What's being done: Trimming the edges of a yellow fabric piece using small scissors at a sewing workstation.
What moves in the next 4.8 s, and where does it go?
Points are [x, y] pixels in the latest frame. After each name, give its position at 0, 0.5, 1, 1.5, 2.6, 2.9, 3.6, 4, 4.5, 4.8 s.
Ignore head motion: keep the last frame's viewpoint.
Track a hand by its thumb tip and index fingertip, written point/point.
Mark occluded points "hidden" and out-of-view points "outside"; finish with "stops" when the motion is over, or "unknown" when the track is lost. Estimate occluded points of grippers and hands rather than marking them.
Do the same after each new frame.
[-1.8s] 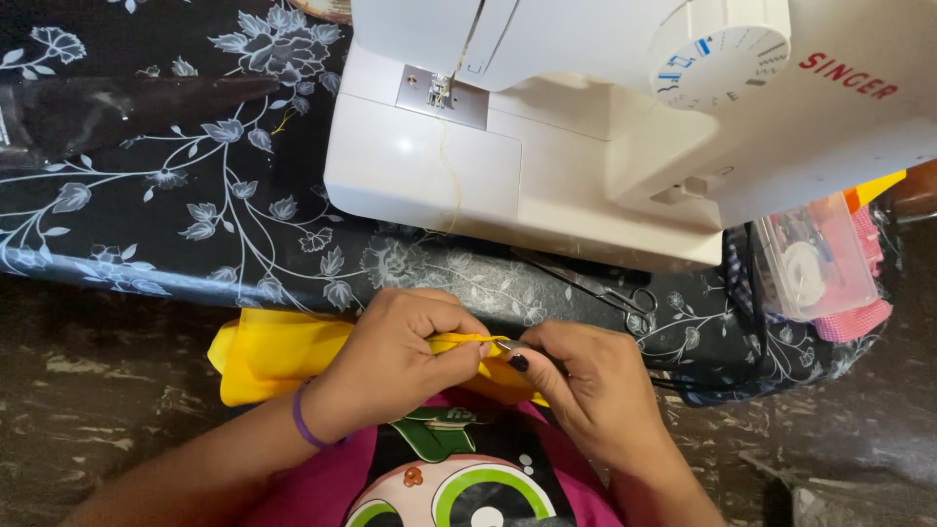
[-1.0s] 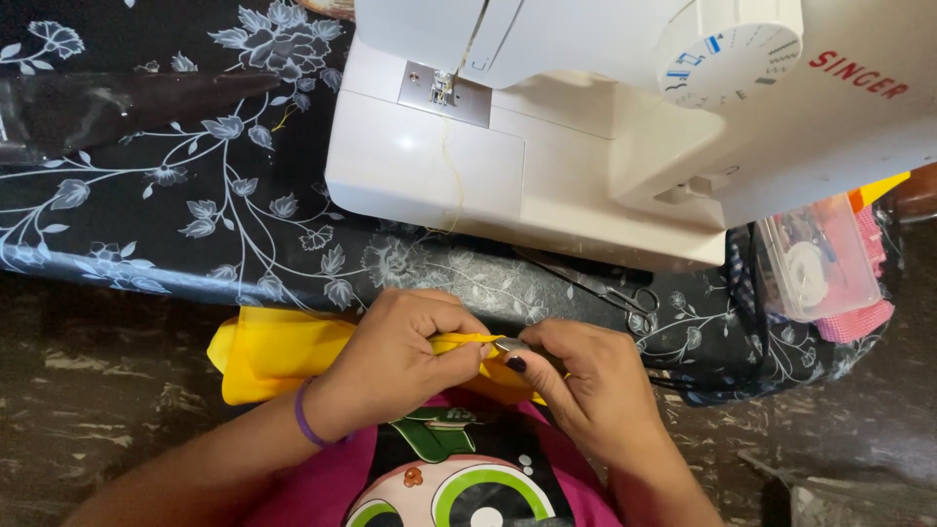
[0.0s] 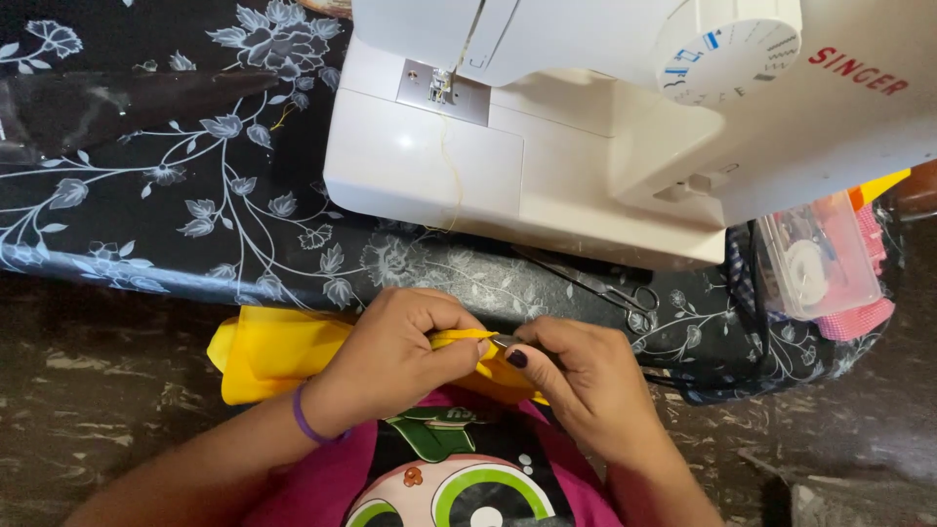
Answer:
small thread snips with yellow handle: [512, 344] [517, 346] [516, 392] [527, 362] [539, 392] [535, 399] [526, 351] [534, 355] [556, 370] [501, 403]
left hand: [481, 342]/[484, 358] [481, 344]/[485, 359] [476, 353]/[480, 364] [485, 357]/[465, 367] [488, 347]/[487, 338] [492, 352]/[486, 342] [485, 350]/[491, 341] [485, 343]/[483, 338] [467, 347]/[457, 359] [458, 386]/[445, 384]
right hand: [515, 350]/[515, 359] [518, 350]/[522, 360] [513, 352]/[505, 342] [518, 352]/[511, 353] [524, 341]/[525, 351] [529, 346]/[531, 357] [509, 346]/[496, 327] [527, 343]/[516, 344] [539, 378]/[507, 388] [483, 415]/[488, 453]

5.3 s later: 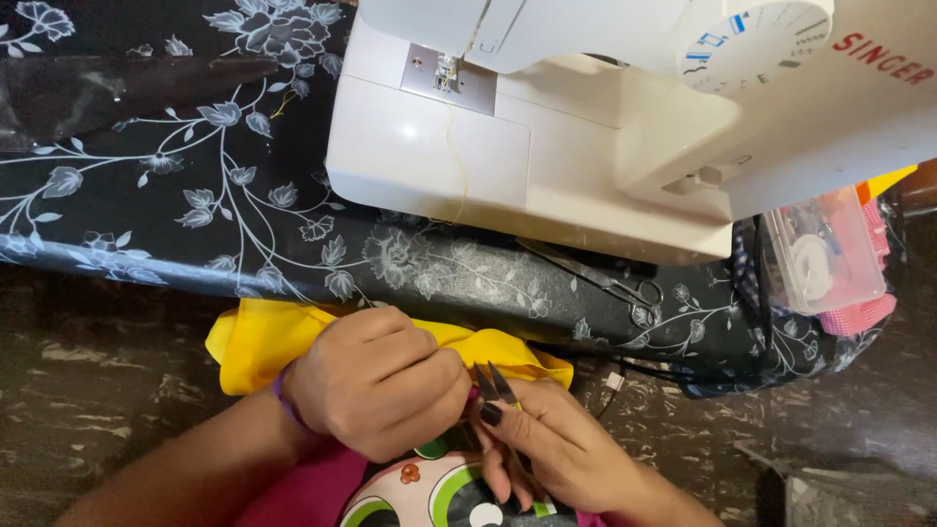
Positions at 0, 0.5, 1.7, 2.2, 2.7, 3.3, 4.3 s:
small thread snips with yellow handle: [502, 398] [523, 404] [512, 375] [506, 394] [503, 388] [535, 369] [529, 366]
left hand: [468, 383]/[453, 385] [470, 384]/[454, 380] [477, 374]/[454, 376] [475, 379]/[455, 379] [479, 384]/[452, 388] [482, 380]/[444, 392] [491, 383]/[453, 397]
right hand: [484, 407]/[495, 453] [548, 360]/[508, 423] [511, 394]/[522, 384] [524, 398]/[520, 445] [520, 388]/[517, 439] [554, 368]/[535, 419] [550, 367]/[527, 414]

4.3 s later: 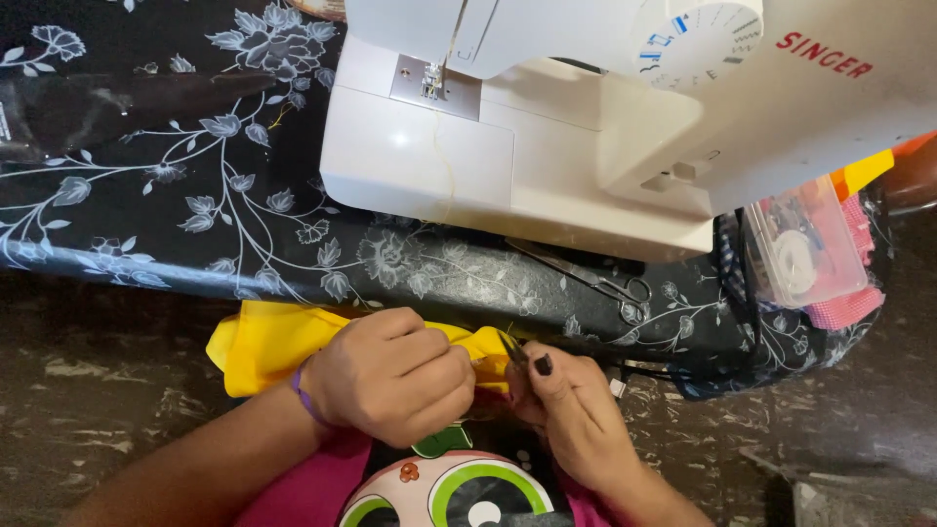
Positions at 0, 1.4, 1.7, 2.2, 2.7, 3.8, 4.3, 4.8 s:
small thread snips with yellow handle: [520, 359] [509, 399] [504, 397] [505, 396] [539, 375] [511, 394] stops
left hand: [480, 371]/[445, 387] [456, 369]/[463, 352] [458, 372]/[464, 354] [462, 371]/[463, 358] [481, 366]/[450, 378] [474, 355]/[444, 376] [470, 360]/[447, 371] [469, 361]/[449, 370]
right hand: [539, 358]/[519, 406] [519, 373]/[495, 418] [511, 377]/[491, 418] [516, 371]/[492, 412] [548, 351]/[528, 387] [516, 368]/[501, 412] stops

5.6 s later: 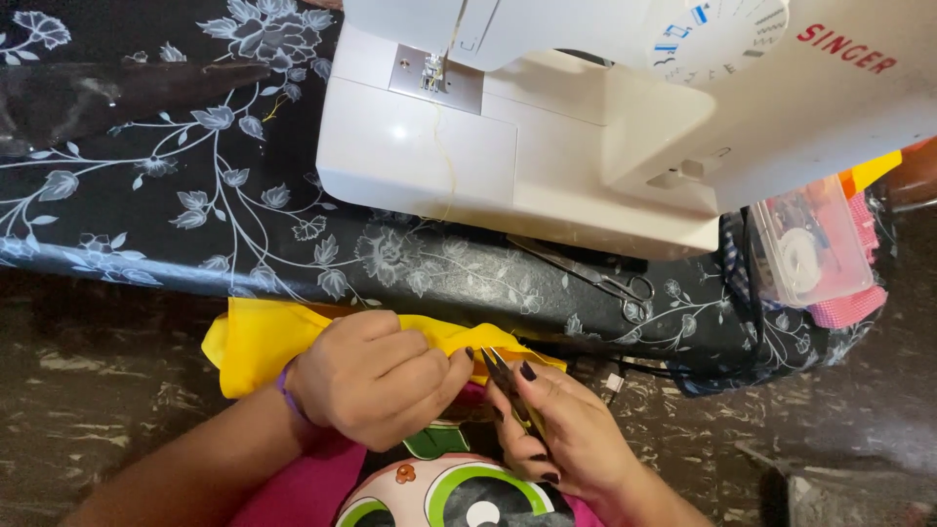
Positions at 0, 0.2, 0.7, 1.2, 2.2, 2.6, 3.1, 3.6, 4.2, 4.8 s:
small thread snips with yellow handle: [512, 392] [514, 390] [543, 375] [520, 379] [510, 384] [518, 382] [548, 375] [536, 362] [542, 329] [529, 348]
left hand: [466, 364]/[458, 365] [471, 362]/[453, 370] [477, 363]/[457, 372] [481, 371]/[456, 377] [473, 364]/[446, 375] [476, 363]/[443, 380] [460, 350]/[464, 348] [471, 325]/[460, 327] [484, 345]/[483, 320] [468, 338]/[478, 343]
right hand: [517, 368]/[498, 412] [518, 363]/[500, 405] [521, 377]/[521, 344] [508, 359]/[507, 348] [497, 370]/[493, 345] [498, 363]/[502, 351] [492, 382]/[522, 329] [497, 355]/[502, 335] [510, 335]/[502, 339] [503, 345]/[486, 334]

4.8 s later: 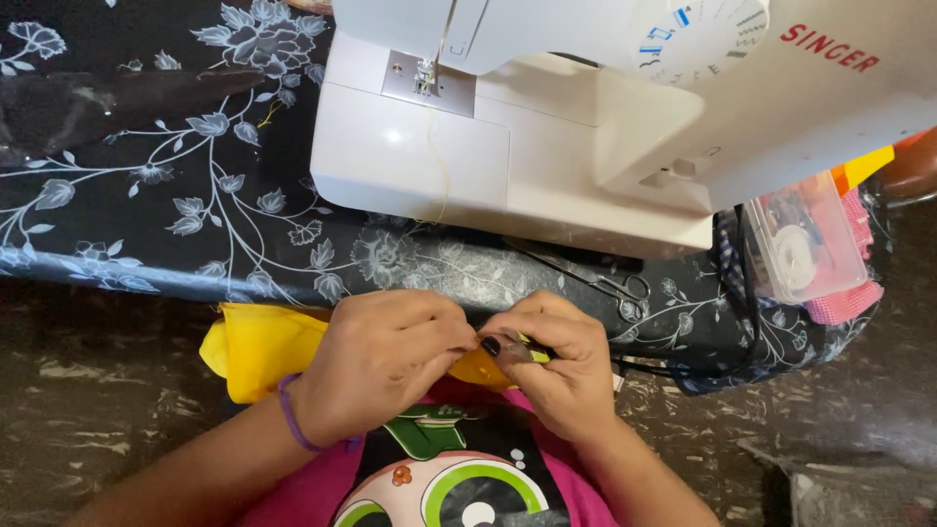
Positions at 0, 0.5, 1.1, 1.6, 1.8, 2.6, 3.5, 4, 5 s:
small thread snips with yellow handle: [526, 348] [566, 339] [552, 338] [546, 320] [548, 316] [557, 323] [512, 355] stops
left hand: [465, 339]/[474, 344] [465, 339]/[468, 344] [479, 349]/[479, 331] [445, 319]/[464, 309] [445, 317]/[463, 310] [439, 331]/[460, 336] [461, 359]/[483, 324] [468, 358]/[493, 334] [462, 360]/[495, 336]
right hand: [501, 346]/[483, 335] [519, 324]/[506, 326] [527, 323]/[510, 327] [518, 327]/[516, 325] [522, 324]/[521, 326] [530, 334]/[525, 327] [508, 376]/[522, 344] [496, 368]/[519, 348] [495, 365]/[513, 356]

